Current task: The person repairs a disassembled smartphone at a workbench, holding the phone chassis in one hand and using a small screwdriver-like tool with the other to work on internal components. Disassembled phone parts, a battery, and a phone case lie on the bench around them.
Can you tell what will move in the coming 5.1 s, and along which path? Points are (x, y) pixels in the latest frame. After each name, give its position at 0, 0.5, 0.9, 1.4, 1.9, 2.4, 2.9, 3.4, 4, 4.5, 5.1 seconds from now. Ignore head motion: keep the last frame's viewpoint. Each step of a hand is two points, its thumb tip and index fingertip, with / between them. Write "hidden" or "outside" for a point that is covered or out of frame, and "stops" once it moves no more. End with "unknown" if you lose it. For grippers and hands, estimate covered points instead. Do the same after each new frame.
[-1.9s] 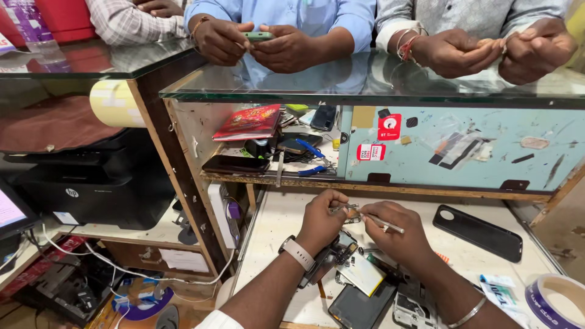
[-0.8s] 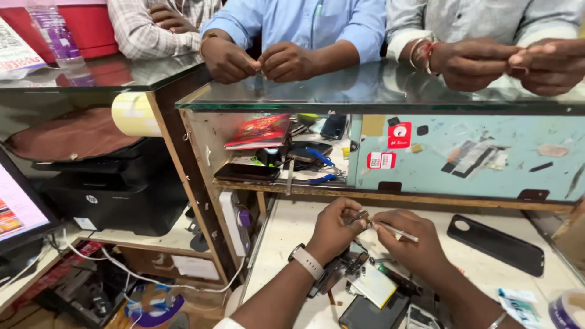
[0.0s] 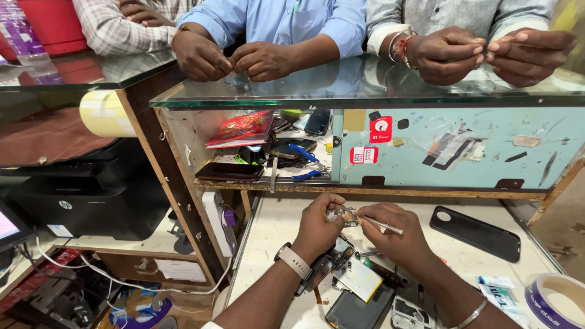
small phone circuit board: (346, 216) (347, 216) (348, 218) (352, 227) (355, 229) (357, 228) (358, 226) (358, 224) (358, 222) stops
thin silver precision tool: (382, 225) (383, 226) (382, 227) (387, 232) (391, 232) (392, 231) (398, 223) (396, 226) (393, 222) stops
left hand: (348, 216)/(343, 203) (346, 216)/(342, 203) (348, 218)/(345, 206) (351, 222)/(354, 216) (353, 222)/(356, 217) (356, 224)/(358, 219) (354, 226)/(356, 213) (354, 226)/(351, 206) (353, 225)/(350, 205) stops
right hand: (363, 224)/(359, 214) (364, 225)/(360, 214) (365, 227)/(361, 216) (364, 228)/(361, 220) (367, 229)/(365, 220) (372, 231)/(369, 223) (375, 224)/(373, 216) (374, 225)/(375, 218) (372, 225)/(372, 218) (370, 225)/(370, 218) (367, 223)/(367, 215)

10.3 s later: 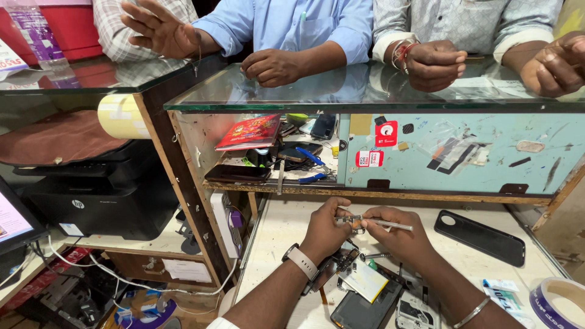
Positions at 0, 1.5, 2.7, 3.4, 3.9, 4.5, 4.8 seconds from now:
thin silver precision tool: (387, 223) (391, 219) (391, 218) (394, 219) (400, 221) stops
left hand: (352, 225)/(349, 204) (348, 225)/(349, 204) (349, 223)/(347, 203) (354, 229)/(349, 203) (352, 217)/(345, 198) (354, 217)/(351, 206) (358, 223)/(359, 217)
right hand: (368, 224)/(367, 217) (368, 222)/(368, 216) (369, 222)/(370, 217) (375, 215)/(372, 205) (370, 219)/(367, 215) stops

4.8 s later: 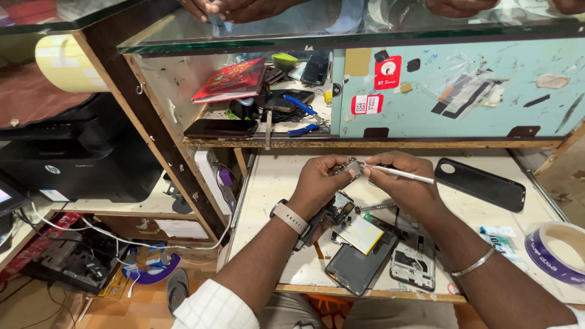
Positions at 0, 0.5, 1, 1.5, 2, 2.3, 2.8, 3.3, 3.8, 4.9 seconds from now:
thin silver precision tool: (400, 173) (400, 172) (399, 175) (393, 177) stops
right hand: (368, 172)/(368, 164) (366, 174)/(367, 166) (365, 177)/(367, 169) (364, 179)/(364, 169) (362, 180)/(363, 170) (362, 177)/(363, 168) (361, 179)/(364, 169) (359, 181)/(362, 170) (358, 179)/(363, 170) (370, 175)/(368, 167)

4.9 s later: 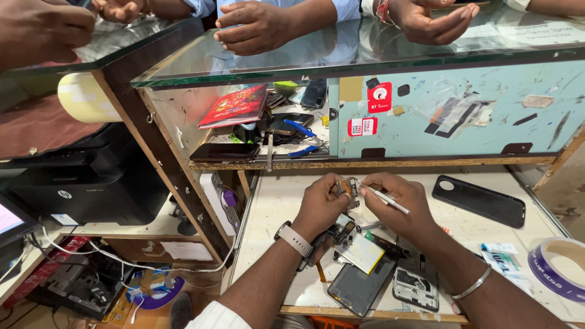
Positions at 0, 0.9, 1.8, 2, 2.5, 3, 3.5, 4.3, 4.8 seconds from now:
thin silver precision tool: (386, 198) (385, 197) (386, 191) (388, 189) (394, 188) (387, 186) (385, 192) (391, 195) (385, 194)
left hand: (348, 197)/(347, 187) (351, 197)/(348, 188) (349, 196)/(347, 185) (349, 196)/(347, 187) (349, 197)/(347, 187) (347, 190)/(346, 187) (361, 199)/(360, 188) (346, 188)/(343, 179) (347, 189)/(346, 179)
right hand: (366, 194)/(364, 186) (364, 196)/(364, 183) (364, 192)/(363, 180) (365, 191)/(368, 183) (367, 187)/(371, 181) (371, 184)/(367, 171) (368, 189)/(370, 179) (372, 190)/(373, 180) (369, 196)/(366, 185)

